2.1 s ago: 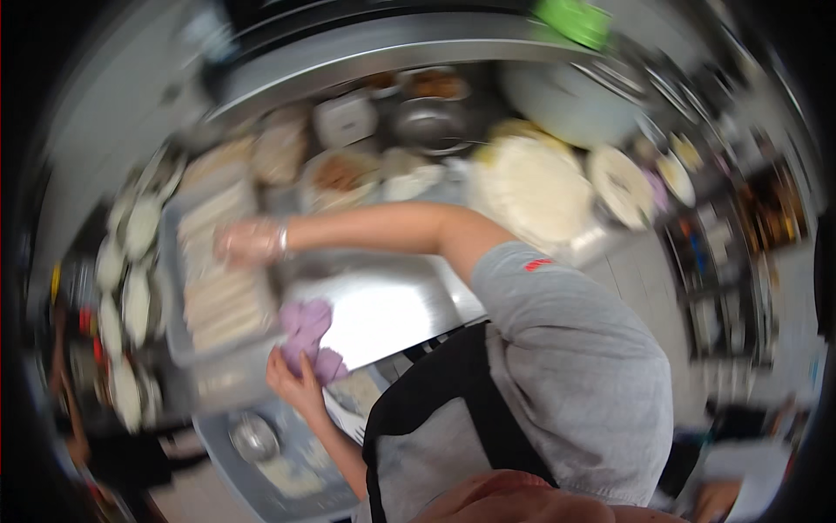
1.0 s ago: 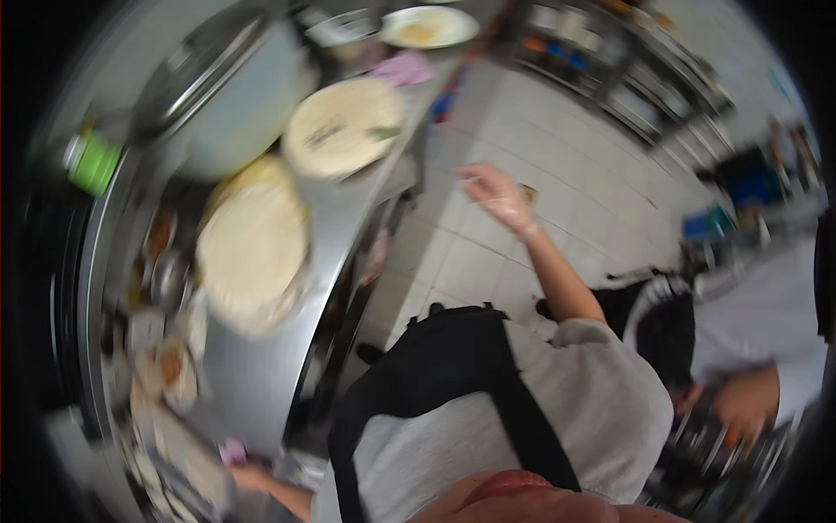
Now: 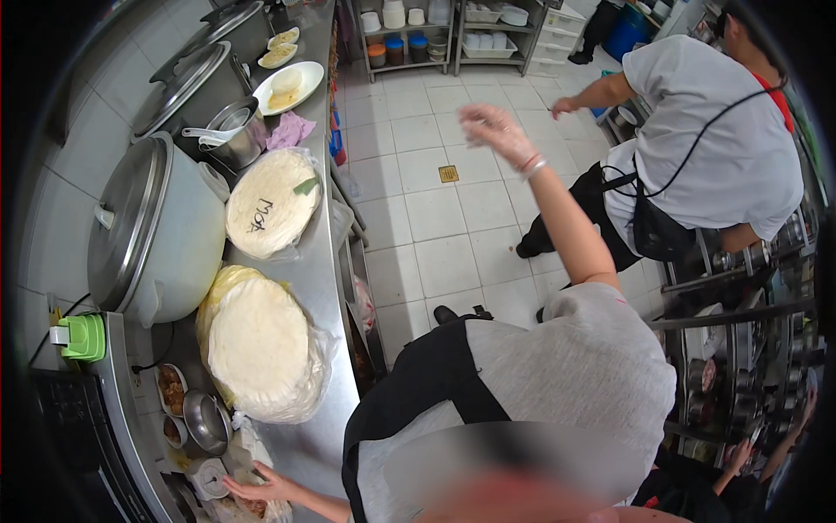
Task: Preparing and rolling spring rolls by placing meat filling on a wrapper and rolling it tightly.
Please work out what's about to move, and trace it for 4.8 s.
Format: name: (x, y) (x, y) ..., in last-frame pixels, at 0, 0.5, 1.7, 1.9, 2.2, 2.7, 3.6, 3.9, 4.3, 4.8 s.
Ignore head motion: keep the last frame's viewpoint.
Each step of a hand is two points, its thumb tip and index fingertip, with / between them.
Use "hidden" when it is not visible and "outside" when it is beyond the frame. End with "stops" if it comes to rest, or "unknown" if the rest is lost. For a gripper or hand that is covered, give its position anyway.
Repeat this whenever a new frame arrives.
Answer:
left hand: (249, 460)/(223, 474) (230, 383)/(192, 391) (268, 23)/(249, 3) (360, 125)/(345, 110) (381, 297)/(360, 276) (324, 423)/(310, 414) (288, 380)/(283, 382) (294, 391)/(288, 393) (287, 373)/(272, 384) (270, 360)/(248, 359)
right hand: (464, 127)/(458, 115) (687, 110)/(677, 101) (582, 212)/(565, 203) (542, 226)/(539, 213) (501, 183)/(494, 174) (308, 305)/(289, 299) (281, 347)/(276, 346) (293, 368)/(278, 369) (277, 356)/(279, 353) (237, 302)/(234, 309)

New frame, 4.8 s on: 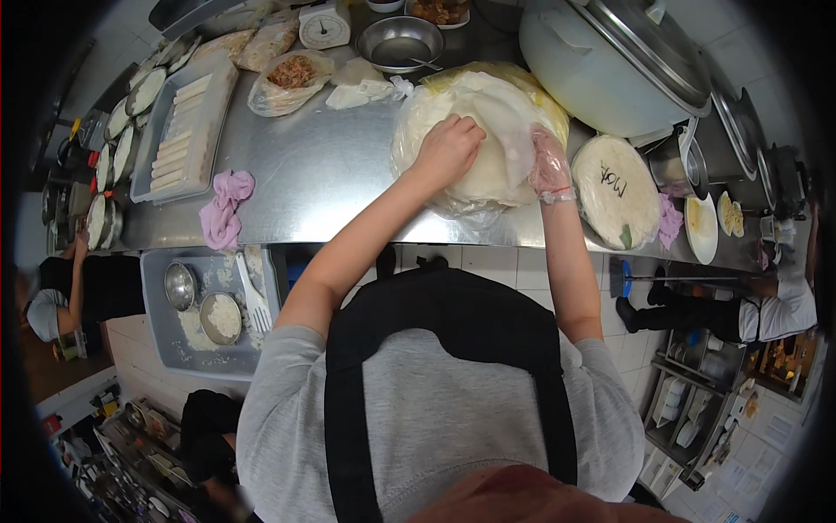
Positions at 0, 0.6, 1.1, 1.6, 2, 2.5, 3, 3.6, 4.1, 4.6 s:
thin round spring roll wrapper: (499, 135) (585, 141) (697, 153) (309, 135) (300, 176) (304, 128) (329, 167) (322, 169) stops
open plastic bag of meat filling: (290, 81) (290, 81) (290, 81) (290, 81) (290, 81) (290, 81) (290, 81) (290, 81) (314, 84) (296, 105)
left hand: (473, 150)/(481, 126) (486, 132)/(481, 105) (491, 134)/(486, 106) (273, 128)/(315, 107) (279, 171)/(286, 141) (254, 123)/(260, 83) (285, 187)/(283, 167) (278, 153)/(275, 141) (300, 68)/(295, 67) (273, 73)/(284, 63)
right hand: (538, 128)/(529, 121) (636, 144)/(628, 132) (728, 153)/(715, 129) (414, 158)/(413, 147) (348, 141)/(344, 120) (410, 81)/(393, 81) (390, 157)/(397, 134) (379, 133)/(387, 127) (328, 56)/(335, 49) (305, 94)/(302, 84)

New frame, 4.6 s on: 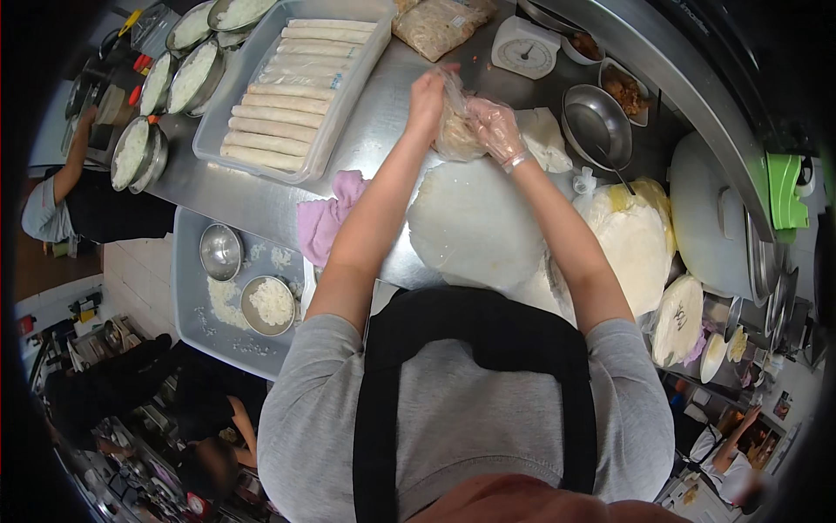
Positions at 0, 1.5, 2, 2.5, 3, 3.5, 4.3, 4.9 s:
open plastic bag of meat filling: (460, 124) (477, 119) (474, 120) (475, 118) (484, 118) stops
portion of meat filling: hidden hidden (495, 131) (526, 113) hidden hidden hidden hidden
left hand: (441, 67)/(454, 60) (452, 84)/(451, 78) (455, 84)/(452, 79) (448, 87)/(438, 77) (389, 184)/(378, 161) stops
right hand: (467, 111)/(466, 97) (488, 107)/(491, 95) (491, 130)/(491, 115) (551, 103)/(540, 94) outside outside (475, 105)/(479, 90) (522, 59)/(521, 49)

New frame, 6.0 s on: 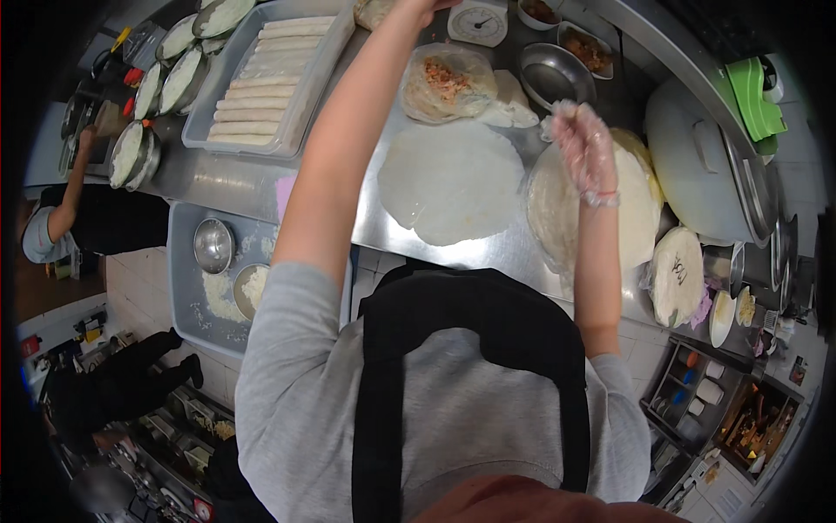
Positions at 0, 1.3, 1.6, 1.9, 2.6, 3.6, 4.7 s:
portion of meat filling: hidden (548, 135) (468, 179) (451, 185) (450, 185) (434, 182) (431, 185)
left hand: outside outside (452, 9)/outside (463, 254)/(469, 234) (458, 266)/(466, 237) (456, 264)/(466, 238) (438, 255)/(441, 226)
right hand: (583, 105)/(565, 101) (554, 117)/(548, 112) (472, 166)/(471, 151) (447, 192)/(444, 175) (456, 185)/(446, 157) (435, 196)/(428, 171) (459, 213)/(439, 177)

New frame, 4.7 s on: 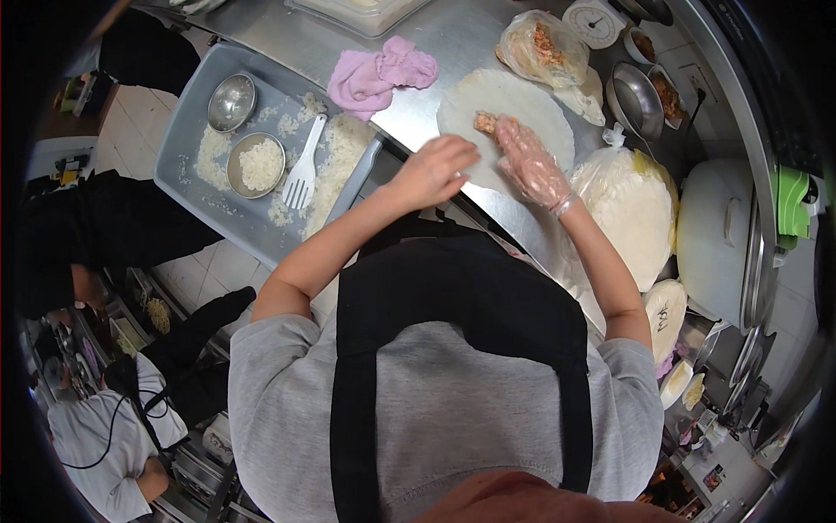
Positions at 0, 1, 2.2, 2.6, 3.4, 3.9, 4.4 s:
portion of meat filling: (489, 126) (479, 116) (474, 113) (486, 121) stops
left hand: (466, 191)/(483, 164) (454, 170)/(464, 143) (456, 130)/(456, 92) (459, 130)/(458, 89) (465, 132)/(471, 78) (462, 135)/(467, 73) (462, 135)/(467, 72)
right hand: (501, 163)/(501, 122) (468, 129)/(480, 107) (469, 123)/(479, 107) (461, 117)/(470, 103) (489, 122)/(493, 107) (488, 143)/(505, 119) (494, 135)/(498, 122)

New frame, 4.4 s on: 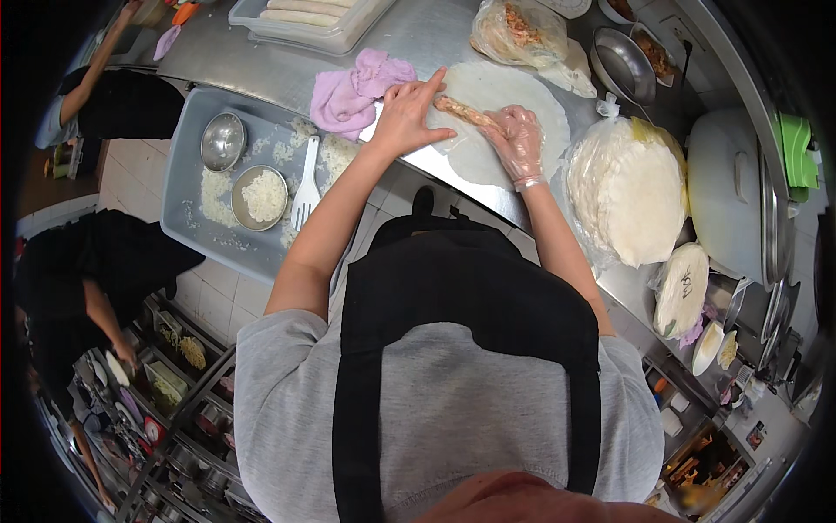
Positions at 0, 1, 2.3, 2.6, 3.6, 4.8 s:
portion of meat filling: (473, 116) (471, 116) (480, 118) (483, 121) (488, 123) (493, 127)
right hand: (484, 128)/(486, 113) (498, 138)/(500, 115) (506, 147)/(514, 119) (510, 152)/(518, 126) (522, 155)/(534, 128) (472, 123)/(475, 107)

